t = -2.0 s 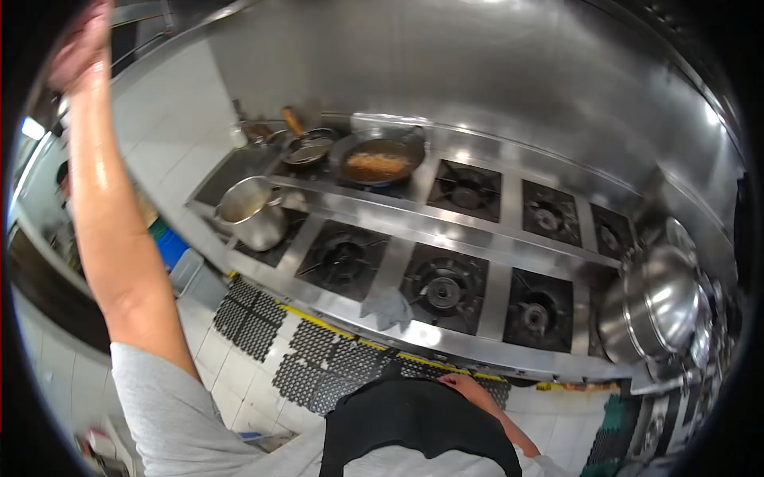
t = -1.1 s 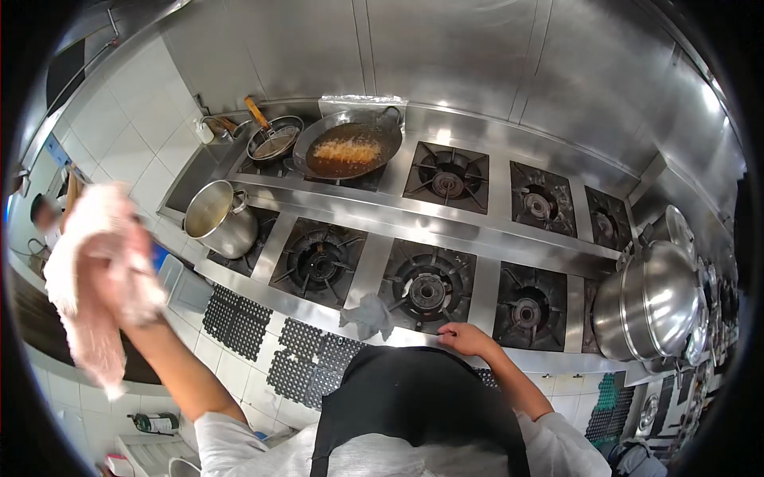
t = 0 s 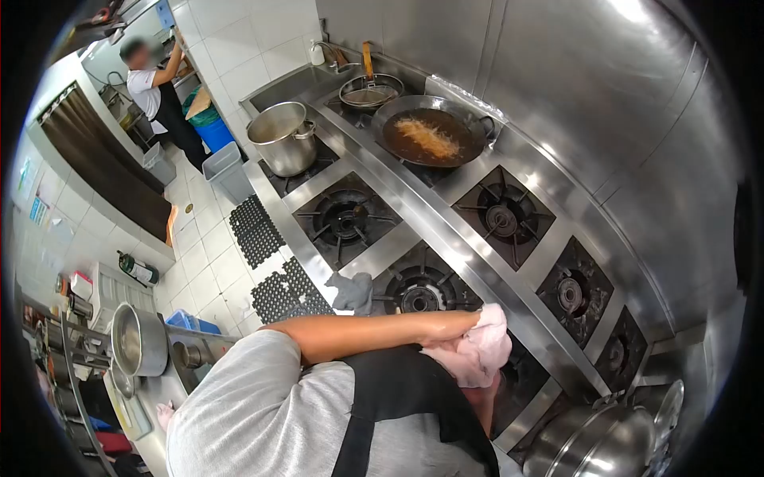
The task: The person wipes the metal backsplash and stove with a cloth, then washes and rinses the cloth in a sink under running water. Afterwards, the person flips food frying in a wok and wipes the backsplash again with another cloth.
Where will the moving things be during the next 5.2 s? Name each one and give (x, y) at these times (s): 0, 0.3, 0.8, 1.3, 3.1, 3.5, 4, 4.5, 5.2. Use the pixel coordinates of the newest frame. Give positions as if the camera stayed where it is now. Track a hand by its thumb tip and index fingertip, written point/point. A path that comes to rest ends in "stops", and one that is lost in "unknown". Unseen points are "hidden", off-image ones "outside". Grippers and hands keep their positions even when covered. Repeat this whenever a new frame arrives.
pink cloth: (480, 348) (481, 325) (429, 317) (312, 344) (204, 300) (204, 251) (207, 239) (211, 227) (214, 226)
fine mesh skimmer with wire handle: (370, 94) (370, 94) (370, 94) (370, 94) (370, 94) (370, 94) (364, 98) (341, 79) (350, 70)
left hand: (490, 323)/(492, 329) (456, 296)/(461, 290) (386, 316)/(395, 321) (300, 335)/(313, 336) (207, 286)/(211, 293) (206, 245)/(211, 248) (211, 234)/(214, 236) (215, 217)/(219, 226) (220, 219)/(223, 225)
right hand: (492, 352)/(472, 338) (507, 327)/(488, 311) (399, 319)/(408, 299) (303, 339)/(311, 335) (304, 60)/(313, 63) (352, 76)/(361, 77) (347, 77)/(357, 66) (331, 73)/(334, 76) (346, 93)/(349, 93)

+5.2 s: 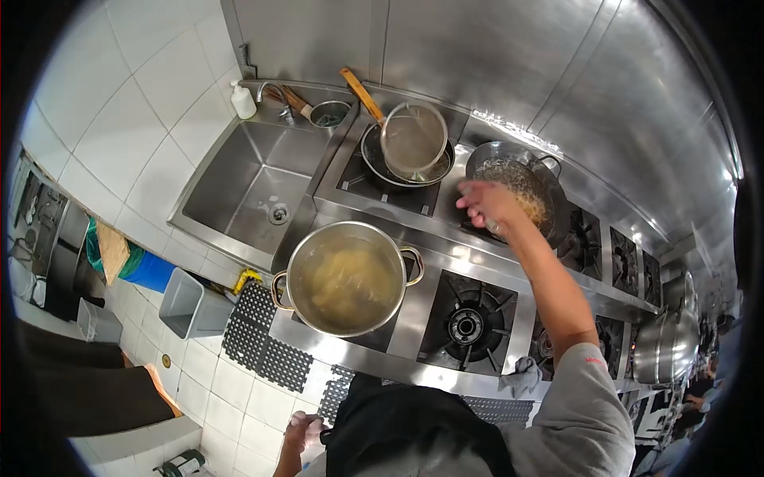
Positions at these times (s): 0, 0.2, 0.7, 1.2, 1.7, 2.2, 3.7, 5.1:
fine mesh skimmer with wire handle: (414, 137) (428, 104) (530, 133) (560, 206) (534, 217) (538, 212) (526, 209) (546, 226)
fried spring rolls: (529, 205) (529, 205) (529, 205) (529, 205) (516, 204) (516, 203) (518, 219) (509, 200)
left hand: (307, 417)/(315, 418) (309, 419)/(318, 420) (302, 421)/(313, 424) (305, 410)/(313, 413) (311, 424)/(324, 429) (313, 421)/(315, 422) (316, 416)/(325, 419) (319, 422)/(329, 426)
right hand: (467, 194)/(459, 189) (475, 169)/(472, 158) (561, 208)/(560, 198) (573, 257)/(569, 256) (553, 262)/(549, 264) (545, 271)/(541, 265) (573, 278)/(570, 261) (567, 266)/(563, 268)

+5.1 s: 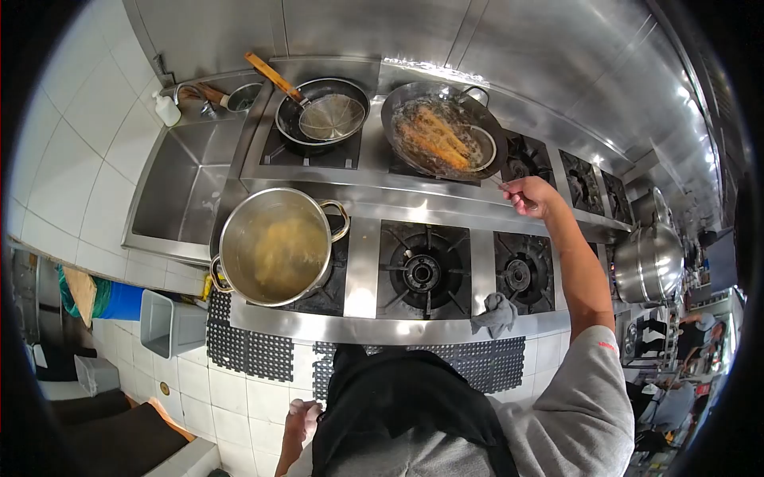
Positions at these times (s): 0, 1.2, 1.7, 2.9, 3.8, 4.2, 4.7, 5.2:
pink cloth: (307, 414) (344, 435) (377, 405) (303, 397) (307, 398) (305, 391) (304, 405) (310, 400)
fine mesh skimmer with wire handle: (469, 148) (514, 181) (514, 181) (453, 123) (434, 129) (463, 122) (466, 149) (437, 136)
fried spring rolls: (437, 137) (430, 128) (430, 128) (430, 128) (420, 134) (416, 139) (430, 134) (437, 130)
left hand: (304, 404)/(314, 405) (343, 427)/(349, 424) (378, 403)/(377, 393) (300, 389)/(308, 387) (301, 381)/(308, 381) (298, 376)/(309, 377) (295, 389)/(304, 388) (304, 388)/(312, 385)
right hand: (508, 188)/(504, 190) (489, 219)/(472, 225) (469, 187)/(450, 190) (454, 172)/(449, 175) (438, 193)/(437, 196) (466, 193)/(460, 194) (476, 191)/(471, 193) (460, 181)/(445, 187)

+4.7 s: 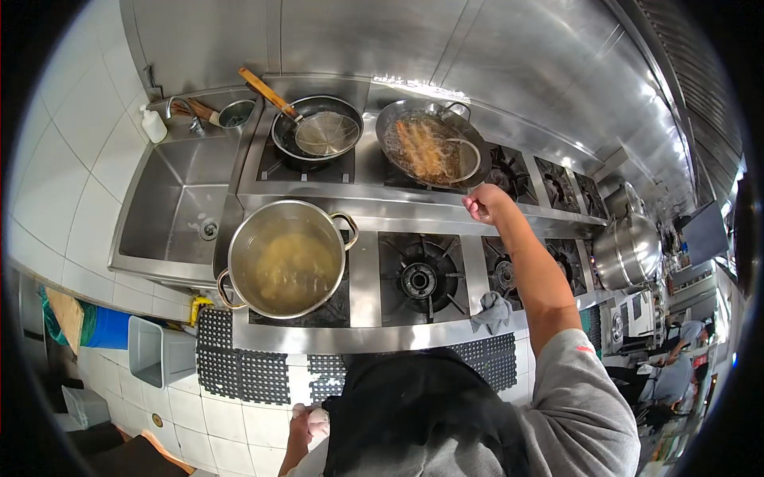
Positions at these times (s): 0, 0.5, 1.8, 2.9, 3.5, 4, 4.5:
pink cloth: (315, 422) (321, 417) (570, 311) (582, 251) (600, 37) (542, 54) (513, 93)
fine mesh skimmer with wire handle: (455, 160) (425, 150) stops
left hand: (304, 407)/(313, 405) (313, 405)/(321, 401) (567, 305)/(564, 302) (582, 231)/(573, 226) (550, 262)/(541, 271) (525, 294)/(526, 301) (520, 298)/(520, 304)
right hand: (469, 197)/(465, 199) (457, 188)/(444, 194) (587, 299)/(575, 296) (581, 239)/(571, 239) (599, 35)/(607, 32) (549, 58)/(548, 50) (514, 99)/(507, 91)

